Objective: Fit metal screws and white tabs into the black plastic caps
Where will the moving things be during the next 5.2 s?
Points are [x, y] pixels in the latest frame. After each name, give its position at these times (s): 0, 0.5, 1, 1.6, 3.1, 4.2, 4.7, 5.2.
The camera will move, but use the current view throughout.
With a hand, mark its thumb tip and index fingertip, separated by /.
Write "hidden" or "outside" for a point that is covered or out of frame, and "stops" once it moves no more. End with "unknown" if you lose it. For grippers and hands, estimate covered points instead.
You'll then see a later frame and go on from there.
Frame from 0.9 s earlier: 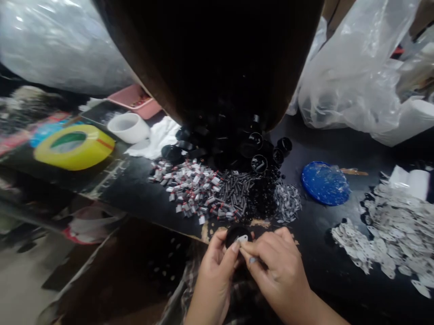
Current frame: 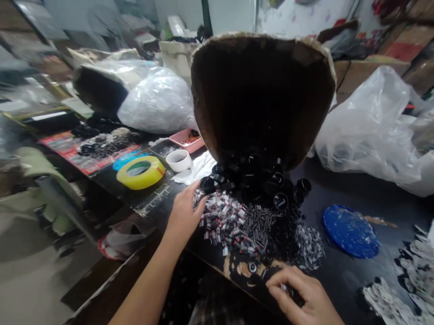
black plastic cap: [207, 185] [258, 258] [228, 251] [243, 246] [245, 240] hidden [279, 264] [282, 265]
gray and red insert: hidden hidden hidden hidden [263, 239] hidden hidden [354, 238]
slim metal tool: [290, 291] [279, 262] [255, 244] [265, 255] [289, 245] [384, 257] [363, 241] [384, 250]
left hand: [208, 200]/[205, 185] [254, 272]/[257, 238] [220, 249]/[225, 240] [242, 245]/[242, 234] [247, 239]/[247, 234] unknown
right hand: [273, 286]/[270, 295] [264, 264]/[261, 252] [251, 250]/[248, 245] [262, 250]/[254, 245] [275, 238]/[268, 234] [358, 246]/[357, 248] [356, 235]/[356, 237] [363, 240]/[361, 243]

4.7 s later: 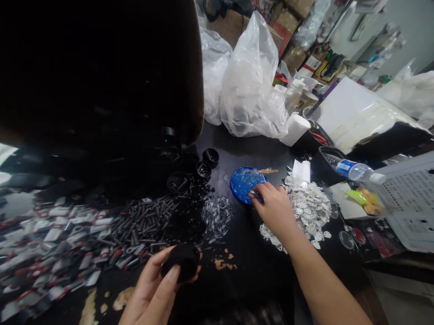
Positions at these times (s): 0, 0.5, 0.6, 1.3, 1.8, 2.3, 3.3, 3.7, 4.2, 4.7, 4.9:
black plastic cap: [180, 263] [183, 262] [189, 260] [188, 262] [185, 291] [138, 296] [138, 289] [160, 284] [164, 295] [166, 298] [171, 293]
gray and red insert: hidden [249, 198] [242, 207] [201, 251] hidden hidden hidden hidden hidden hidden hidden
small metal screw: hidden hidden hidden hidden hidden hidden [174, 269] [178, 279] hidden hidden hidden
slim metal tool: [258, 196] [268, 199] [266, 210] [233, 247] [225, 268] [193, 263] [197, 271] [211, 278] [204, 285] [203, 297] [201, 302]
left hand: [178, 262]/[177, 248] [180, 261]/[180, 246] [185, 257]/[187, 244] [183, 262]/[189, 248] [178, 286]/[186, 267] [137, 295]/[145, 281] [133, 289]/[141, 273] [151, 286]/[157, 271] [154, 291]/[161, 272] [161, 288]/[172, 270] [163, 285]/[171, 264]
right hand: [253, 193]/[253, 194] [254, 197]/[255, 200] [248, 204]/[248, 209] [210, 247]/[211, 249] [206, 283]/[195, 285] [187, 267]/[177, 267] [179, 271]/[174, 272] [183, 278]/[172, 278] [181, 288]/[174, 289] [182, 294]/[176, 298] [185, 291]/[175, 299]

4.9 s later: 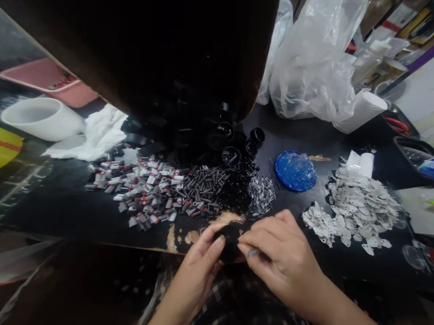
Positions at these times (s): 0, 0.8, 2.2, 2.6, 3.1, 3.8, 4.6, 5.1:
black plastic cap: [229, 242] [223, 238] [226, 231] [241, 231] [257, 227] [256, 225] [256, 222] [245, 222]
white tab: hidden hidden hidden hidden hidden hidden [299, 230] [260, 237]
slim metal tool: [260, 255] [248, 243] [262, 234] [261, 244] [262, 234] [324, 223] [315, 237] [279, 255]
left hand: [224, 233]/[228, 220] [217, 230]/[223, 220] [223, 229]/[225, 217] [240, 242]/[236, 224] unknown
right hand: [245, 243]/[239, 246] [243, 252]/[231, 240] [251, 230]/[250, 237] [255, 233]/[247, 237] [262, 234]/[264, 235] [321, 221]/[311, 216] [302, 230]/[300, 235] [271, 243]/[261, 243]

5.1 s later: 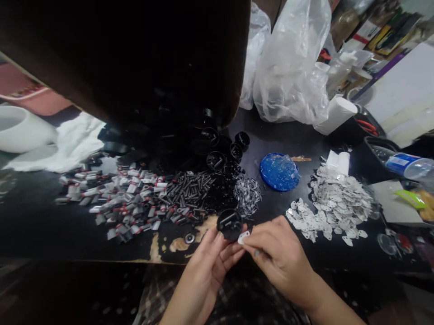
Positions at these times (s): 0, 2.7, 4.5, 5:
white tissue cloth: [66, 144] [49, 209] [345, 165] [345, 165]
slim metal tool: [261, 254] hidden [387, 166] [290, 223]
left hand: [224, 231]/[229, 225] outside unknown
right hand: [255, 244]/[244, 244] outside/[12, 127] [377, 162]/[370, 157] [271, 220]/[263, 212]

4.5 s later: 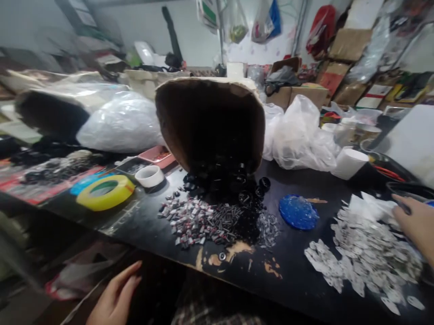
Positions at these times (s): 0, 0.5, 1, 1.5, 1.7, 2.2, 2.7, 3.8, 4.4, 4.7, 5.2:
black plastic cap: hidden hidden hidden [199, 193] [206, 194] [227, 251] [195, 240] [208, 236] [223, 238] [227, 249] [236, 247]
gray and red insert: hidden hidden hidden hidden hidden hidden hidden hidden [238, 236] [242, 239] [274, 224]
slim metal tool: [403, 207] [296, 247] [275, 263] [260, 264] [256, 267] [244, 250] [219, 240] [225, 229] [254, 236] [257, 241] [308, 213]
right hand: [389, 203]/[384, 198] [281, 242]/[277, 238] [261, 258]/[253, 259] [248, 261]/[240, 264] [245, 265]/[236, 265] [232, 252]/[232, 251] [216, 239]/[217, 239] [229, 227]/[227, 230] [241, 233]/[239, 234] [245, 240]/[247, 242] [301, 208]/[303, 211]

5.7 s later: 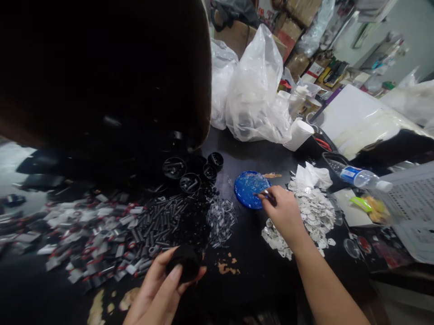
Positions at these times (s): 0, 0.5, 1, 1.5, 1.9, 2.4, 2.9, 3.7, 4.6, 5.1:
black plastic cap: [184, 263] [191, 258] [192, 267] [189, 303] [156, 275] [171, 269] [181, 279] [180, 287] [172, 282] [164, 302]
gray and red insert: [259, 196] [210, 246] [208, 258] hidden hidden hidden hidden hidden hidden hidden
slim metal tool: [270, 198] [240, 240] [238, 257] [228, 283] [203, 247] [219, 259] [210, 270] [218, 285] [212, 283] [203, 290]
left hand: [179, 262]/[179, 247] [191, 255]/[193, 253] [184, 273]/[192, 257] [180, 306]/[191, 288] [152, 272]/[163, 259] [169, 267]/[174, 253] [172, 275]/[173, 259] [175, 278]/[185, 264] [167, 276]/[176, 263] [155, 303]/[162, 282]
right hand: [260, 194]/[262, 197] [219, 240]/[222, 247] [217, 257]/[216, 259] [198, 304]/[205, 306] [193, 254]/[203, 250] [200, 261]/[195, 260] [193, 275]/[185, 271] [197, 283]/[191, 285] [200, 295]/[184, 285] [208, 291]/[204, 303]

